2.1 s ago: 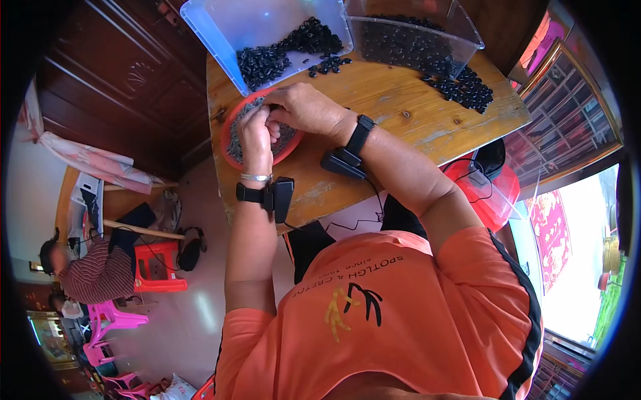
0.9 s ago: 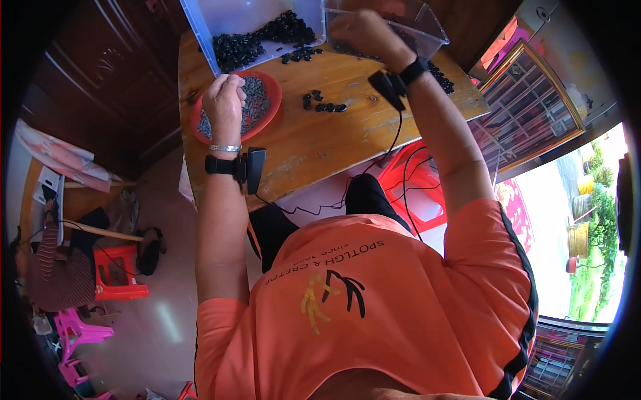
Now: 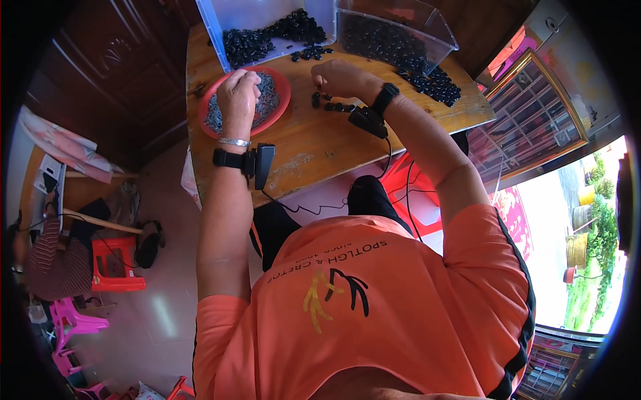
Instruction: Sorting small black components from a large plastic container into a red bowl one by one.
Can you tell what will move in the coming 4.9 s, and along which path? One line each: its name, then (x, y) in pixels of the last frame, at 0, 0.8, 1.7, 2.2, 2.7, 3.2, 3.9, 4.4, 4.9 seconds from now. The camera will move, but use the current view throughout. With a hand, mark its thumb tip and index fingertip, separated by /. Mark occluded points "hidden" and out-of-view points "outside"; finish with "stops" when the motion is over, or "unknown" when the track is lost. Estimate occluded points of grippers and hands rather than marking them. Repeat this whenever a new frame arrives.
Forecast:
left hand: (251, 74)/(260, 82) (256, 80)/(259, 89) (246, 81)/(251, 89) (241, 78)/(245, 90) (248, 82)/(250, 93) (225, 74)/(231, 84) (243, 76)/(247, 87) (254, 82)/(255, 92) (253, 84)/(254, 93)
right hand: (321, 85)/(320, 82) (258, 72)/(254, 71) (267, 103)/(268, 101) (260, 77)/(260, 80) (259, 76)/(260, 83) (251, 110)/(248, 99) (261, 72)/(257, 76) stops

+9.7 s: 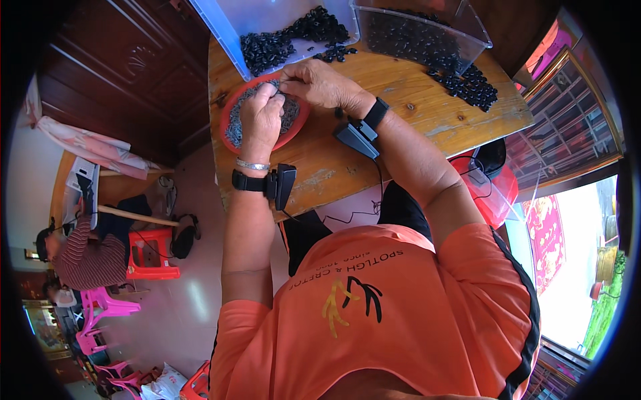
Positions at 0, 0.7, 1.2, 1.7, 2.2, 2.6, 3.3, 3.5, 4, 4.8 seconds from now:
black oval plastic shell: hidden hidden (334, 88) (333, 89) (293, 84) (282, 86) (284, 78) (284, 80) (284, 82) (278, 86)
left hand: (280, 95)/(279, 104) (270, 93)/(275, 97) (269, 92)/(273, 97) (271, 92)/(275, 99) (269, 91)/(275, 96) (264, 90)/(272, 94) (276, 93)/(280, 98) stops
right hand: (283, 90)/(283, 87) (340, 87)/(342, 82) (336, 84)/(337, 78) (337, 93)/(332, 85) (299, 85)/(292, 78) (289, 88)/(281, 81) (294, 74)/(287, 73) (294, 75)/(286, 74) (288, 80)/(283, 77) (286, 88)/(281, 82)

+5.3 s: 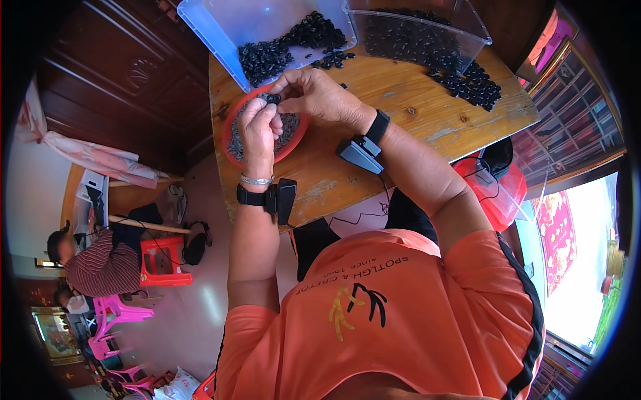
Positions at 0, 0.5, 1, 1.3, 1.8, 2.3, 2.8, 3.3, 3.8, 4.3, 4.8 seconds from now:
right hand: (280, 112)/(275, 96) (280, 112)/(274, 99) (282, 114)/(274, 98) (285, 114)/(277, 102) (284, 113)/(277, 104) (282, 114)/(274, 97) (280, 114)/(273, 101) (280, 113)/(274, 104) (323, 19)/(323, 12) (343, 75)/(347, 70) (337, 77)/(338, 75)

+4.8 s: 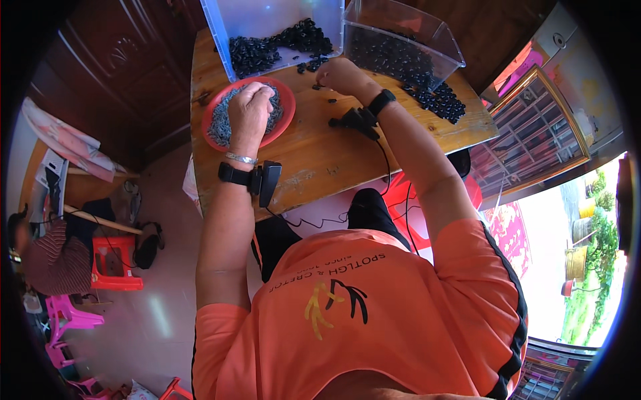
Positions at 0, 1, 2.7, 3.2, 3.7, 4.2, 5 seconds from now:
small black plastic insert: (317, 87) (260, 87) (257, 87) (266, 72) (261, 82) (259, 83) (252, 87)
left hand: (268, 88)/(274, 96) (257, 87)/(264, 94) (236, 86)/(241, 97) (254, 91)/(257, 96) (258, 92)/(261, 96) (258, 93)/(261, 97) (250, 91)/(257, 96)
right hand: (320, 81)/(321, 79) (263, 93)/(259, 90) (258, 96)/(259, 98) (267, 75)/(266, 80) (264, 82)/(265, 85) (264, 82)/(264, 84) (287, 65)/(289, 63)

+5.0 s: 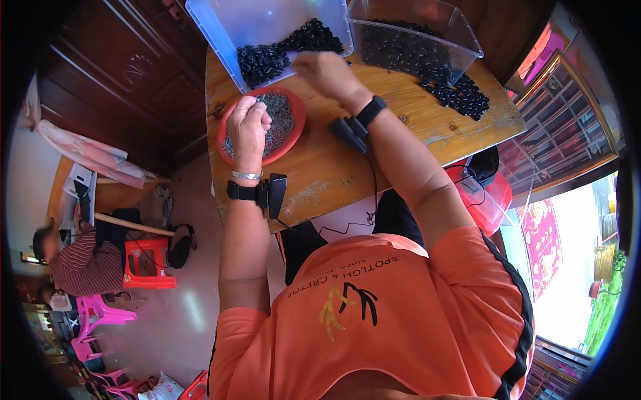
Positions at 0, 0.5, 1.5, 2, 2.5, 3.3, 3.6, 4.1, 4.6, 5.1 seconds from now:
black oval plastic shell: hidden hidden (282, 93) (278, 94) (277, 96) (272, 99) stops
left hand: (259, 103)/(267, 108) (266, 102)/(272, 106) stops
right hand: (295, 72)/(298, 69) (334, 73)/(333, 74) (290, 90)/(278, 84) (286, 93)/(277, 87) (284, 95)/(276, 92) (280, 99)/(272, 95) (282, 98)/(273, 94) (280, 99)/(272, 96) (278, 100)/(268, 94) (278, 99)/(267, 93)

